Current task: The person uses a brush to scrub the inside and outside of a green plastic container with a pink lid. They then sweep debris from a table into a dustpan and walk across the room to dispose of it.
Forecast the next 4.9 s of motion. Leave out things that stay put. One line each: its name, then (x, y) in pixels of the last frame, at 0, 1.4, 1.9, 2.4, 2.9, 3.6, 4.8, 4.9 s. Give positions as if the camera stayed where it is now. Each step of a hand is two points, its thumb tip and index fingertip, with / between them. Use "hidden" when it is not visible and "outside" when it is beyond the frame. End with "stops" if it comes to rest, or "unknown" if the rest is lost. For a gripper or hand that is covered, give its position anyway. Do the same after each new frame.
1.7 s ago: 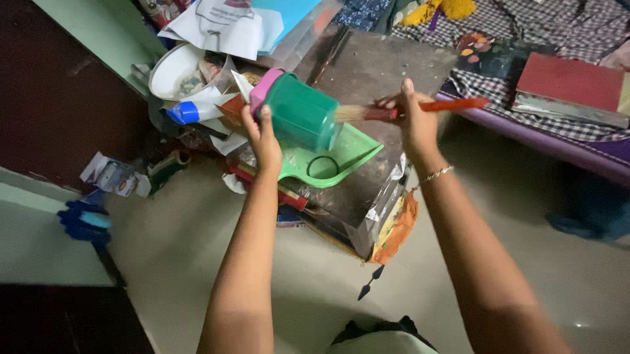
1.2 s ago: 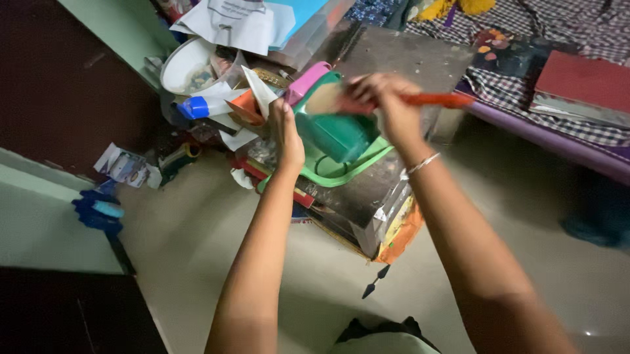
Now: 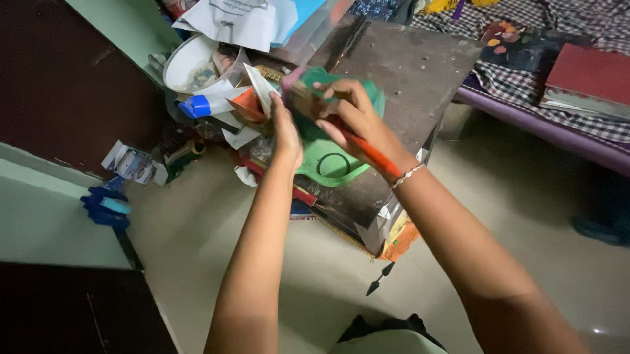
nested green and pink plastic mugs: (325, 96) (320, 99) (315, 96) (318, 115) (326, 118) (321, 114) (302, 98) (306, 94)
paintbrush with red-orange handle: (345, 131) (382, 166) (363, 138) (376, 81) (384, 75) (394, 78) (405, 129) (419, 119)
left hand: (272, 95)/(279, 95) (265, 97)/(274, 87) (269, 103)/(275, 97) (273, 105)/(277, 97) (281, 108)/(285, 99) (281, 104)/(280, 95) (280, 100)/(269, 93) (276, 100)/(268, 93)
right hand: (321, 126)/(328, 115) (371, 163)/(359, 157) (331, 144)/(346, 131) (352, 78)/(373, 74) (365, 66)/(377, 73) (371, 75)/(372, 78) (387, 122)/(387, 123) (420, 106)/(409, 110)

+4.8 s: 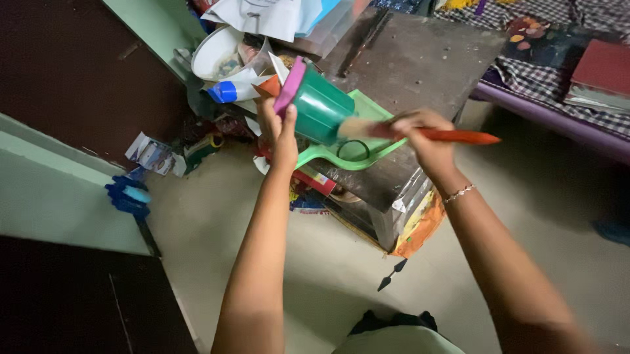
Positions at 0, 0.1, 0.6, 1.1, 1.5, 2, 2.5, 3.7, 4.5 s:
nested green and pink plastic mugs: (314, 104) (318, 100) (322, 104) (344, 99) (360, 116) (359, 117) (351, 114) (417, 107) (422, 108)
paintbrush with red-orange handle: (415, 133) (429, 123) (426, 126) (408, 107) (392, 138) (380, 146) (457, 125) (432, 131) (424, 133)
left hand: (294, 106)/(283, 99) (289, 106)/(282, 99) (288, 118)/(278, 108) (355, 149)/(344, 130) (353, 163)/(338, 140) (335, 139)/(321, 119) (319, 128)/(311, 112) (427, 83)/(438, 70) (425, 101)/(435, 89)
right hand: (398, 126)/(397, 127) (431, 110)/(420, 115) (423, 110)/(411, 101) (389, 136)/(381, 115) (394, 158)/(383, 149) (382, 166)/(373, 156) (432, 119)/(431, 103) (436, 137)/(430, 114) (412, 133)/(413, 123)

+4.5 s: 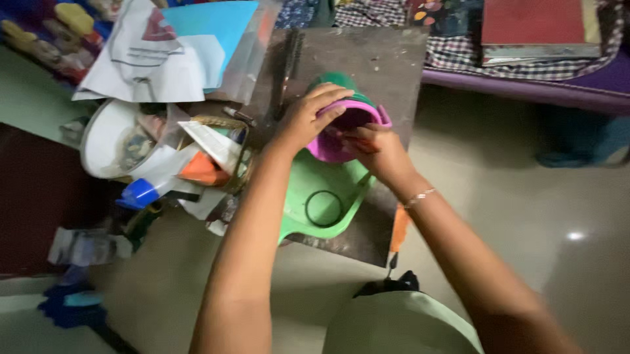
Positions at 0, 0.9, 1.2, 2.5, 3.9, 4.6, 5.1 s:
nested green and pink plastic mugs: (345, 116) (342, 116) (344, 114) (331, 118) (342, 117) (326, 116) (321, 110)
paintbrush with red-orange handle: (356, 141) (363, 146) (357, 167) (363, 152) (357, 145) (361, 150) (345, 135)
left hand: (344, 109)/(349, 93) (344, 121)/(351, 101) (341, 124)/(348, 102) (307, 133)/(306, 105) (312, 145)/(301, 122) (301, 147)/(290, 95) (289, 141)/(267, 97)
right hand: (345, 144)/(342, 134) (355, 149)/(351, 132) (351, 165)/(350, 156) (361, 163)/(359, 150) (353, 150)/(349, 141) (362, 161)/(358, 149) (346, 145)/(343, 129)

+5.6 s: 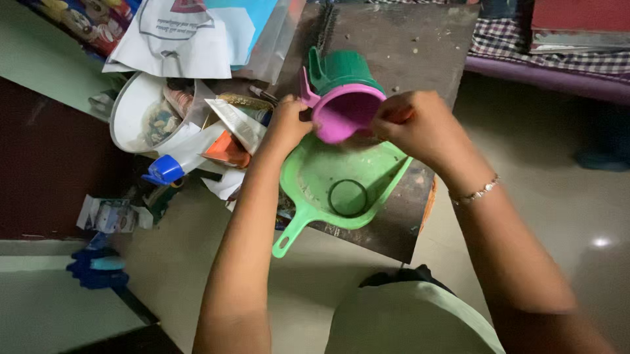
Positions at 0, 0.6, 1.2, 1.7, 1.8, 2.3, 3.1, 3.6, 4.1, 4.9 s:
nested green and pink plastic mugs: (348, 97) (348, 97) (339, 102) (358, 102) (358, 100) (357, 94) (307, 57) (305, 43) (316, 45) (331, 20)
paintbrush with red-orange handle: (379, 126) (386, 146) (362, 138) (373, 139) (374, 146) (377, 143) (390, 142) (352, 127) (355, 123) (373, 89)
left hand: (318, 126)/(309, 105) (320, 131)/(307, 68) (293, 122)/(302, 99) (318, 138)/(316, 103) (318, 137)/(314, 105) (325, 140)/(316, 115) (303, 103)/(296, 90) (309, 101)/(300, 85) (300, 95)/(294, 75) (306, 108)/(290, 76)
right hand: (374, 126)/(373, 120) (383, 150)/(380, 139) (365, 144)/(362, 133) (366, 142)/(367, 134) (373, 152)/(373, 145) (376, 145)/(375, 138) (395, 146)/(387, 136) (352, 140)/(348, 131) (354, 137)/(349, 128) (360, 84)/(363, 73)

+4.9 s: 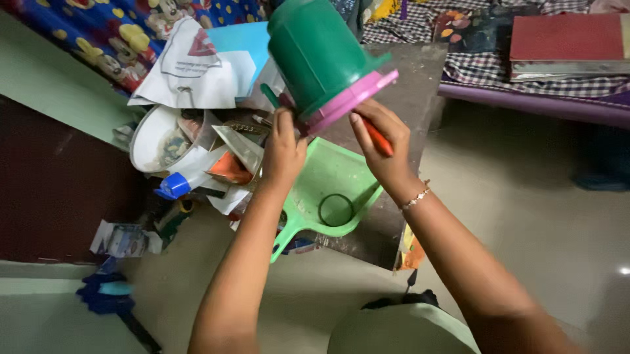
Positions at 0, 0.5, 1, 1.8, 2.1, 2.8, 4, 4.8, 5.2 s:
nested green and pink plastic mugs: (325, 63) (294, 107) (280, 126) (263, 117) (280, 135) (285, 131) (296, 145) (293, 144) (291, 136)
paintbrush with red-orange handle: (362, 120) (431, 130) (397, 131) (405, 125) (400, 103) (386, 95) (404, 102) (376, 126) (396, 105)
left hand: (305, 138)/(290, 110) (257, 152)/(257, 131) (248, 177)/(247, 158) (263, 173)/(256, 164) (270, 181)/(264, 162) (263, 179)/(252, 154) (252, 176)/(256, 158) (245, 169)/(249, 152) (244, 165)/(250, 147)
right hand: (350, 116)/(352, 106) (449, 125)/(454, 124) (421, 117)/(426, 123) (431, 114)/(442, 116) (423, 83)/(438, 88) (404, 62)/(413, 59) (424, 82)/(435, 77) (389, 127)/(397, 118) (407, 110)/(415, 102)

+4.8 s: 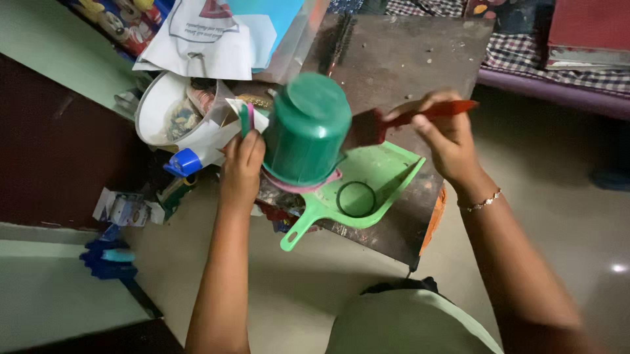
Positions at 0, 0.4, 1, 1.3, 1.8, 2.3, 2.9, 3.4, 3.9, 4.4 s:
nested green and pink plastic mugs: (307, 133) (306, 124) (348, 112) (348, 116) (355, 123) (365, 126) (344, 114) (334, 111) (336, 128) (312, 117)
paintbrush with red-orange handle: (404, 118) (425, 96) (434, 104) (409, 118) (420, 135) (435, 72) (448, 83) (455, 125) (365, 115) (405, 103)
left hand: (256, 157)/(262, 139) (257, 153)/(264, 135) (309, 105)/(324, 95) (315, 114)/(327, 105) (318, 128)/(342, 115) (326, 113)/(314, 98) (336, 135)/(331, 125) (315, 130)/(310, 118) (324, 137)/(317, 130) (313, 137)/(300, 124)
right hand: (419, 120)/(427, 110) (437, 101)/(446, 93) (428, 130)/(433, 128) (398, 142)/(409, 136) (416, 152)/(426, 147) (457, 61)/(464, 59) (471, 70)/(489, 65) (509, 127)/(514, 123) (365, 125)/(376, 111) (430, 101)/(442, 97)

